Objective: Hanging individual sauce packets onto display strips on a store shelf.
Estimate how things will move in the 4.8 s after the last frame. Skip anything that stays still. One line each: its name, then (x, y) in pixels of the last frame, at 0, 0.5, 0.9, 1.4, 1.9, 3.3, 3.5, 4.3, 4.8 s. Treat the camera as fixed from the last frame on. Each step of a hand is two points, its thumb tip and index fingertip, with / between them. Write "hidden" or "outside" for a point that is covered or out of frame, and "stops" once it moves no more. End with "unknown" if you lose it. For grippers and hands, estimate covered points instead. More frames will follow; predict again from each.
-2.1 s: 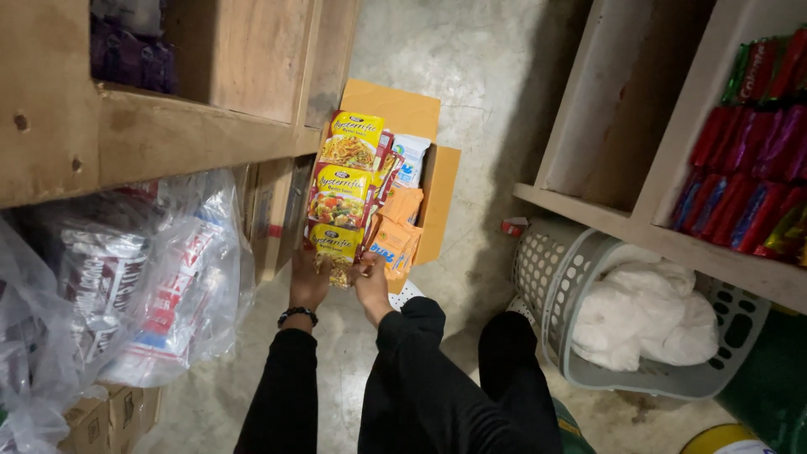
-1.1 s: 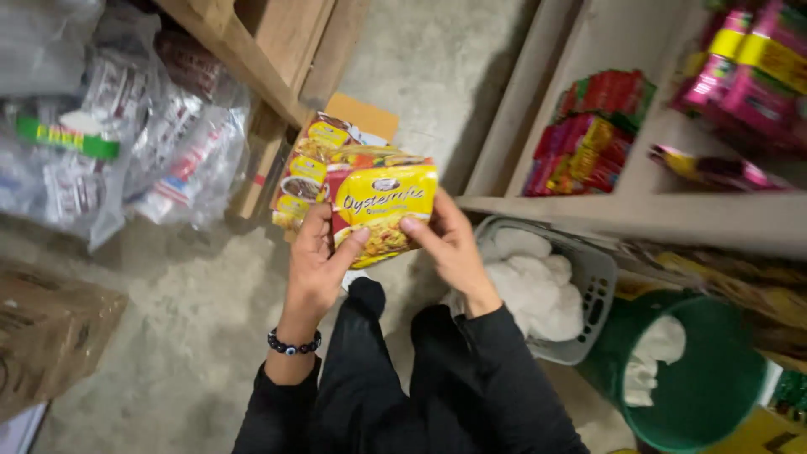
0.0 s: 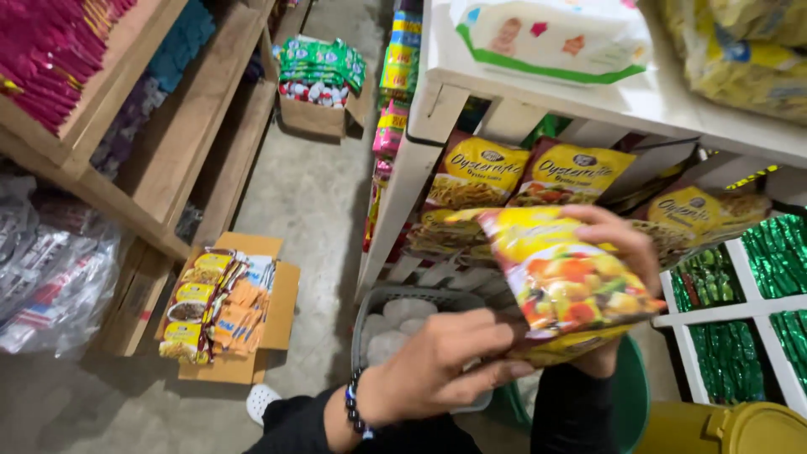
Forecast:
yellow oyster sauce packet strip: (561, 280) (622, 198) (610, 188) (599, 219) (556, 186) (567, 174) (563, 172) (519, 189) (562, 217)
left hand: (507, 369)/(510, 342) (472, 176)/(482, 154) (474, 164)/(478, 147) (472, 153)/(470, 131) (467, 161)/(461, 125) (475, 186)/(486, 156) (481, 184)/(484, 158) (485, 219)/(489, 203) (482, 147)/(491, 156)
right hand: (574, 273)/(582, 229) (671, 164)/(675, 141) (687, 174)/(670, 132) (582, 176)/(610, 140) (573, 152)/(587, 116) (594, 147)/(591, 114) (580, 153)/(581, 109) (568, 158)/(553, 127) (599, 232)/(593, 218)

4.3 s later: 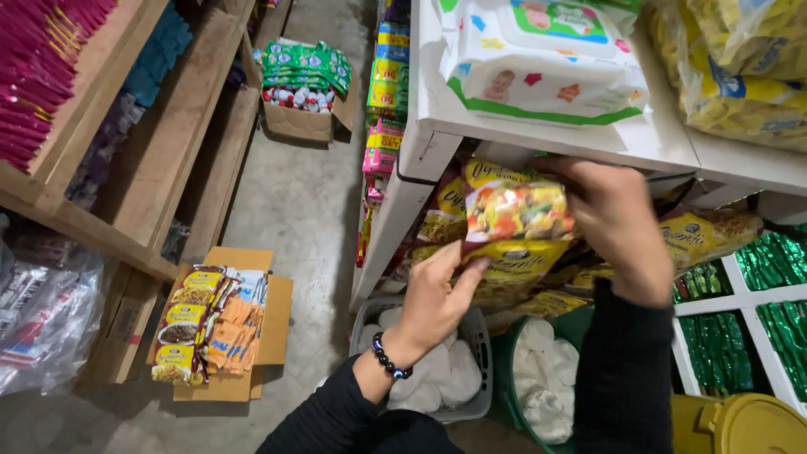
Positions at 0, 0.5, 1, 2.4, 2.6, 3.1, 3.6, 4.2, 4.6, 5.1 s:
yellow oyster sauce packet strip: (514, 227) (554, 253) (576, 233) (534, 215) (535, 221) (502, 221) (493, 220) (476, 218) (495, 230) (464, 252)
left hand: (481, 261)/(485, 242) (476, 197)/(486, 201) (469, 211)/(471, 200) (479, 217)/(479, 181) (472, 218)/(476, 173) (446, 202)/(457, 171) (464, 176)/(463, 166) (458, 180)/(436, 179) (515, 218)/(524, 168) (495, 201)/(501, 184)
right hand: (563, 193)/(546, 163) (596, 271)/(590, 256) (621, 230)/(637, 206) (623, 164)/(653, 145) (606, 183)/(624, 165) (552, 176)/(559, 166) (549, 182)/(548, 171) (535, 194)/(527, 171) (530, 212)/(540, 173) (584, 212)/(583, 188)

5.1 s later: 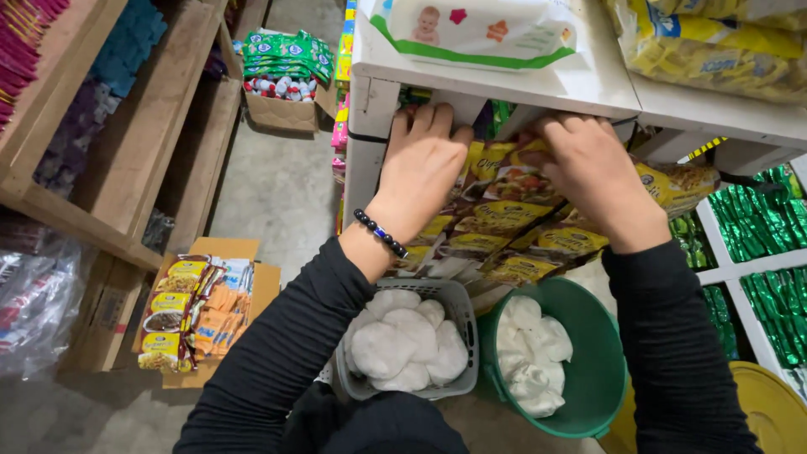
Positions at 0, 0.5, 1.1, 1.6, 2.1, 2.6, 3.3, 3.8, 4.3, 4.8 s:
yellow oyster sauce packet strip: (435, 221) (440, 230) (444, 233) (457, 132) stops
yellow oyster sauce packet strip: (170, 313) (170, 313) (170, 313) (170, 313) (170, 313) (170, 313) (182, 299) (165, 328) (178, 325) (407, 316)
left hand: (453, 159)/(459, 141) (468, 156)/(474, 134) (473, 153)/(479, 137) (407, 223)/(411, 195) (258, 373)/(255, 383) (170, 366)/(164, 363) (175, 329)/(163, 325) (122, 353)/(117, 355) (161, 441)/(154, 418) (366, 421)/(373, 400)
right hand: (545, 169)/(542, 146) (486, 165)/(495, 135) (501, 156)/(513, 137) (535, 184)/(536, 166) (312, 351)/(316, 349) (228, 335)/(226, 342) (195, 335)/(198, 327) (175, 385)/(171, 387) (190, 348)/(181, 338) (453, 355)/(440, 311)

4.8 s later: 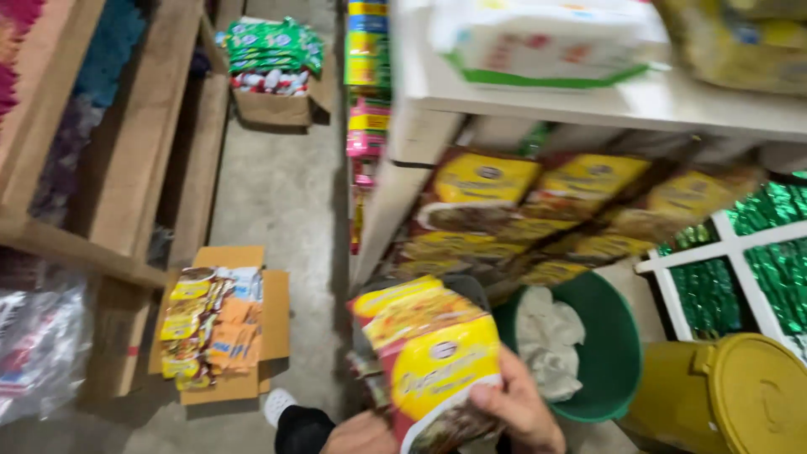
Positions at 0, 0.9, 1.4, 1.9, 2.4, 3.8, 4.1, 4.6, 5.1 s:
yellow oyster sauce packet strip: (429, 359) (623, 240) (600, 227) (677, 242) (747, 251) (616, 212) (590, 209) (576, 213) (566, 216)
left hand: outside/(398, 444) (532, 192)/(544, 165) (546, 299)/(548, 282) (664, 293)/(647, 258) (712, 363)/(700, 321) (536, 191)/(526, 159) (532, 187)/(526, 161) (514, 179)/(519, 153) (539, 171)/(531, 149)
right hand: (481, 398)/(460, 345) (662, 221)/(641, 183) (643, 197)/(652, 163) (683, 305)/(685, 262) outside/(774, 278) (649, 162)/(668, 131) (637, 152)/(665, 139) (638, 163)/(659, 157) (614, 191)/(637, 171)

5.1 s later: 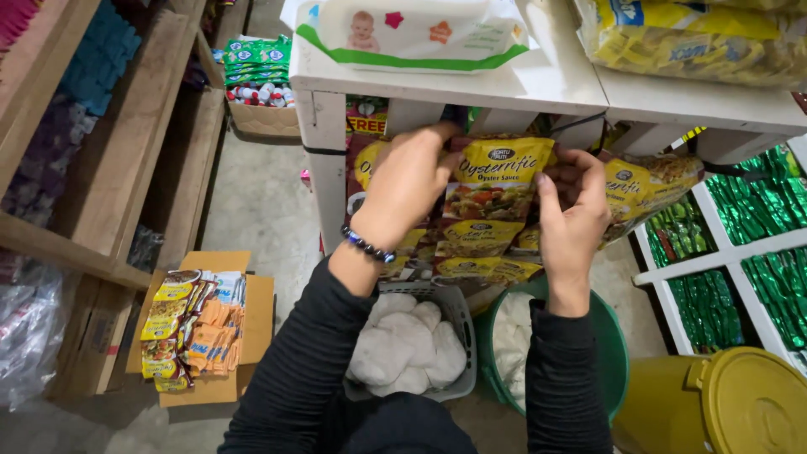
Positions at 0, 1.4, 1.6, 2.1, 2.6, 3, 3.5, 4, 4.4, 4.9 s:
yellow oyster sauce packet strip: (492, 199) hidden hidden hidden hidden hidden hidden hidden (459, 217) (459, 217)
yellow oyster sauce packet strip: (168, 325) (168, 325) (168, 325) (168, 325) (160, 323) (157, 311) (49, 331) (9, 427) (132, 438) (356, 415)
left hand: (462, 154)/(457, 134) outside/(122, 453) (111, 442)/(120, 440) (151, 378)/(152, 379) (158, 362)/(150, 356) (150, 357)/(156, 356) (29, 406)/(49, 395) (33, 424)/(45, 396) (106, 453)/(99, 436) outside
right hand: (544, 177)/(564, 156) (237, 380)/(238, 376) (229, 382)/(230, 380) (187, 366)/(187, 362) (173, 369)/(177, 360) (161, 362)/(168, 361) (63, 373)/(63, 365) (76, 406)/(73, 393) (260, 423)/(241, 406) (348, 370)/(371, 315)

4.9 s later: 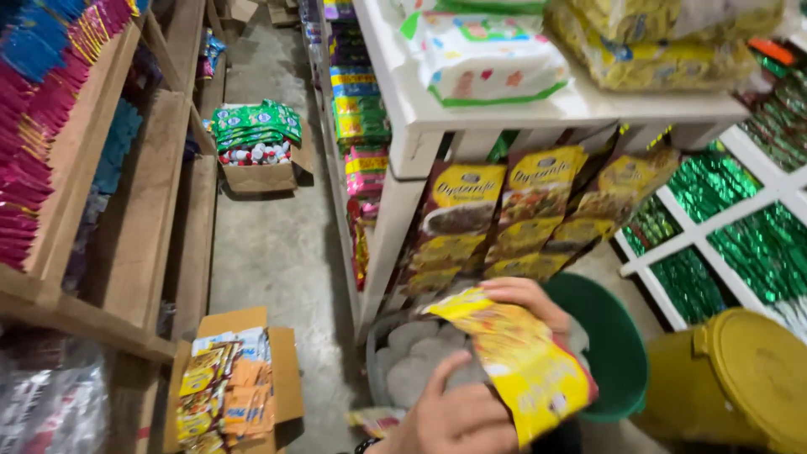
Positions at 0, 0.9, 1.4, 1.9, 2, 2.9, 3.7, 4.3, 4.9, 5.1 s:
yellow oyster sauce packet strip: (517, 356) (539, 184) (523, 199) (523, 192) (523, 187) (591, 206) (587, 212) (588, 179) stops
left hand: (504, 437)/(509, 429) (482, 252)/(484, 230) (463, 239)/(466, 228) (481, 188)/(480, 190) (484, 182)/(479, 185) (468, 191)/(468, 177) (453, 183)/(447, 147) (457, 175)/(459, 181) (463, 175)/(460, 173) (467, 182)/(463, 169)
right hand: (485, 334)/(489, 289) (554, 142)/(544, 129) (544, 161)/(539, 146) (510, 183)/(518, 173) (542, 182)/(543, 164) (625, 205)/(678, 156) (620, 212)/(632, 173) (610, 167)/(624, 135) (621, 154)/(633, 122) (613, 165)/(624, 138)

